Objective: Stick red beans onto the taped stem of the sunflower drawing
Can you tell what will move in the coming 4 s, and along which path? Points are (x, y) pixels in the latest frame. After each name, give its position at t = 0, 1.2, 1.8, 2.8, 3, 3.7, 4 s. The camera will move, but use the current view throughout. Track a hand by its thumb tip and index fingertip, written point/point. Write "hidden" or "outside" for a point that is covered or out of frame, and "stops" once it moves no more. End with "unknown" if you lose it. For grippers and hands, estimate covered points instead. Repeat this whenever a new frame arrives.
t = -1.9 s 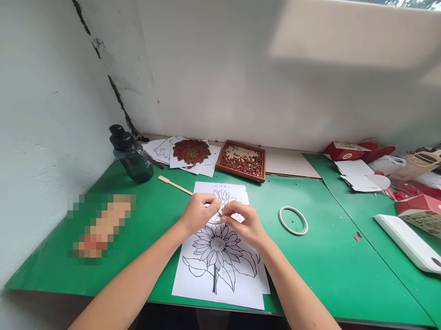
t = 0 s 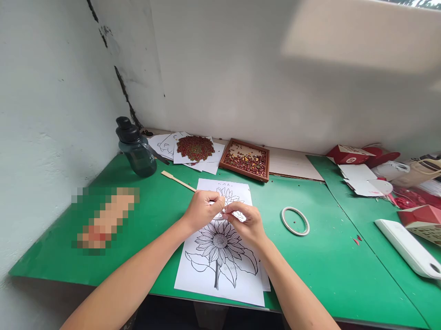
thin white tape roll: (218, 212) (219, 209) (220, 211) (229, 217) (222, 207) (226, 208) (227, 210)
left hand: (224, 199)/(211, 210) (224, 193)/(209, 204) (226, 194)/(210, 204) (234, 199)/(230, 204) (223, 188)/(220, 194) (222, 192)/(221, 188) (243, 217)/(231, 214)
right hand: (224, 213)/(226, 215) (231, 210)/(226, 211) (235, 208)/(230, 214) (247, 198)/(244, 206) (257, 194)/(254, 201) (257, 198)/(252, 202) (258, 200)/(253, 204)

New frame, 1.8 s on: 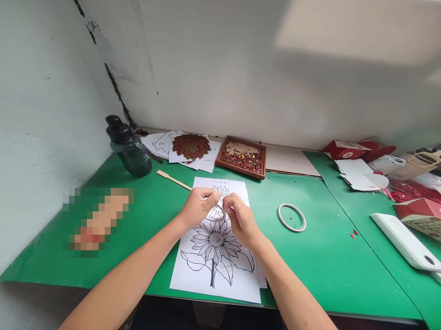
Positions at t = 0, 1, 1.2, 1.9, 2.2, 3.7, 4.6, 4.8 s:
thin white tape roll: (215, 210) (223, 215) (217, 206) (221, 206) (222, 208) (214, 203) hidden hidden
left hand: (220, 192)/(204, 202) (229, 197)/(225, 202) (219, 186)/(215, 193) (217, 190)/(216, 186) (238, 215)/(226, 212) (222, 196)/(223, 198) (223, 200)/(223, 203) (223, 200)/(223, 202)
right hand: (230, 206)/(225, 212) (241, 196)/(239, 203) (251, 191)/(249, 198) (252, 195)/(247, 200) (252, 198)/(248, 202) (250, 198)/(249, 199) (229, 201)/(225, 198) (228, 201)/(224, 199)

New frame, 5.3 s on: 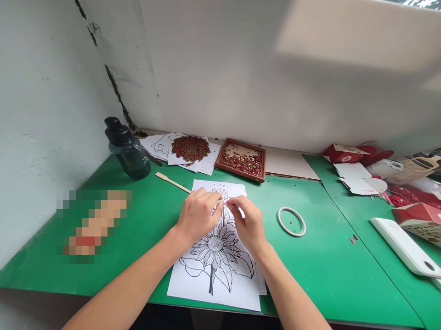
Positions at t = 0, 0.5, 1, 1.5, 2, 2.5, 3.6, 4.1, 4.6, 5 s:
thin white tape roll: (212, 207) (212, 203) (211, 199) (211, 195) (210, 185) (214, 184) (219, 200) (224, 202) (277, 201) (275, 210)
left hand: (220, 202)/(221, 203) (215, 204)/(220, 203) (217, 200)/(220, 203) (222, 203)/(224, 205) (219, 202)/(222, 204) (221, 200)/(215, 202) (212, 183)/(213, 183) (218, 190)/(219, 188) (223, 202)/(227, 189) (220, 203)/(228, 197)
right hand: (231, 204)/(226, 206) (233, 205)/(227, 207) (228, 205)/(227, 196) (229, 205)/(224, 205) (239, 211)/(236, 209) (244, 214)/(240, 209) (234, 203)/(230, 201) (232, 205)/(231, 195) (286, 196)/(283, 194) (289, 231)/(290, 234)

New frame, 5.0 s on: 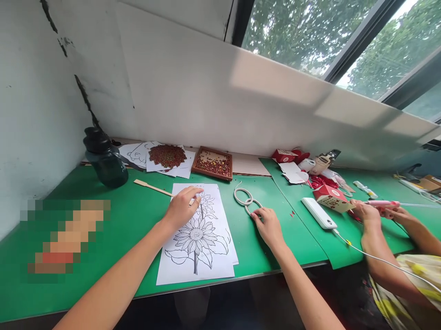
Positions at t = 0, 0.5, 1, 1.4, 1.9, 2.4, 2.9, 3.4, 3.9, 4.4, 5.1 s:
thin white tape roll: (254, 208) (252, 208) (200, 196) (201, 199) (201, 199) (202, 199) (206, 198) (210, 200) (206, 205) (207, 212) (211, 196)
left hand: (198, 198)/(204, 192) (204, 201)/(210, 196) (203, 196)/(202, 195) (206, 202)/(203, 203) (205, 203)/(197, 208) (206, 204)/(197, 208) (197, 199)/(199, 198) (195, 196)/(195, 198) (197, 192)/(198, 192) (194, 189)/(197, 189) (205, 195)/(209, 201)
right hand: (251, 213)/(253, 216) (249, 205)/(248, 210) (208, 187)/(203, 194) (209, 197)/(204, 199) (209, 198)/(204, 200) (209, 198)/(204, 201) (212, 195)/(206, 197) (211, 182)/(209, 191) (203, 196)/(195, 193) (204, 197)/(199, 200) (220, 179)/(214, 182)

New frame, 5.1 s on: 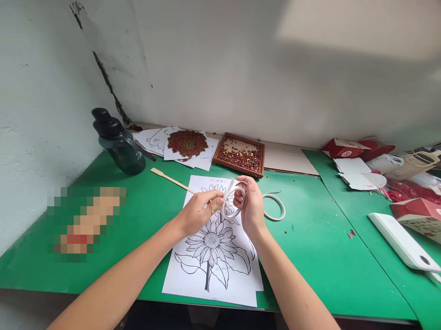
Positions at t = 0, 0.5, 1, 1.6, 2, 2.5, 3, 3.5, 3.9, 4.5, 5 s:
thin white tape roll: (234, 202) (214, 197) (179, 242) (192, 316) outside outside outside outside outside outside outside
left hand: (225, 199)/(230, 205) (221, 197)/(210, 210) (195, 244)/(180, 267) (206, 317)/outside outside outside (206, 320)/outside outside (241, 324)/outside (235, 325)/outside outside
right hand: (248, 178)/(238, 181) (228, 187)/(218, 191) (210, 206)/(210, 214) (207, 222)/(216, 229) (207, 222)/(213, 228) (209, 221)/(211, 225) (208, 219)/(212, 222) stops

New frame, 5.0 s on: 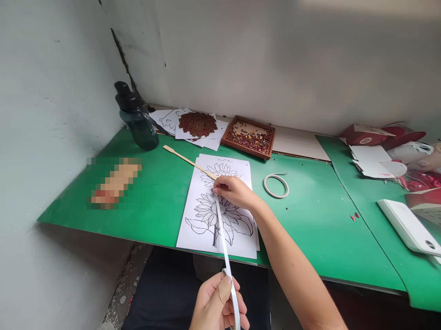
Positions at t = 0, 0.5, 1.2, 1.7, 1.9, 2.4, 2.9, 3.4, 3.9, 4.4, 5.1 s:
thin white tape roll: (233, 301) (233, 301) (234, 303) (237, 304) (239, 305) (242, 307) (261, 305) (272, 325) (279, 317) (287, 298) (286, 295)
sunflower drawing sheet: (217, 215) (218, 216) (218, 215) (218, 215) (219, 216) (223, 218) (225, 219) (225, 219) (225, 219) (225, 221) (227, 225)
left hand: (231, 270)/(238, 290) (233, 273)/(238, 293) (232, 274)/(239, 295) (234, 272)/(241, 293) (236, 274)/(241, 294) (238, 274)/(245, 296) (255, 278)/(259, 285) (269, 300)/(269, 299) (279, 316)/(291, 307) (225, 255)/(235, 241) (227, 241)/(236, 219)
right hand: (215, 189)/(217, 192) (217, 189)/(216, 193) (216, 193)/(215, 195) (218, 192)/(217, 192) (218, 192)/(217, 193) (220, 194)/(218, 193) (243, 214)/(241, 220) outside/(269, 311) (268, 316)/(271, 279) (287, 299)/(280, 277) (284, 296)/(277, 281)

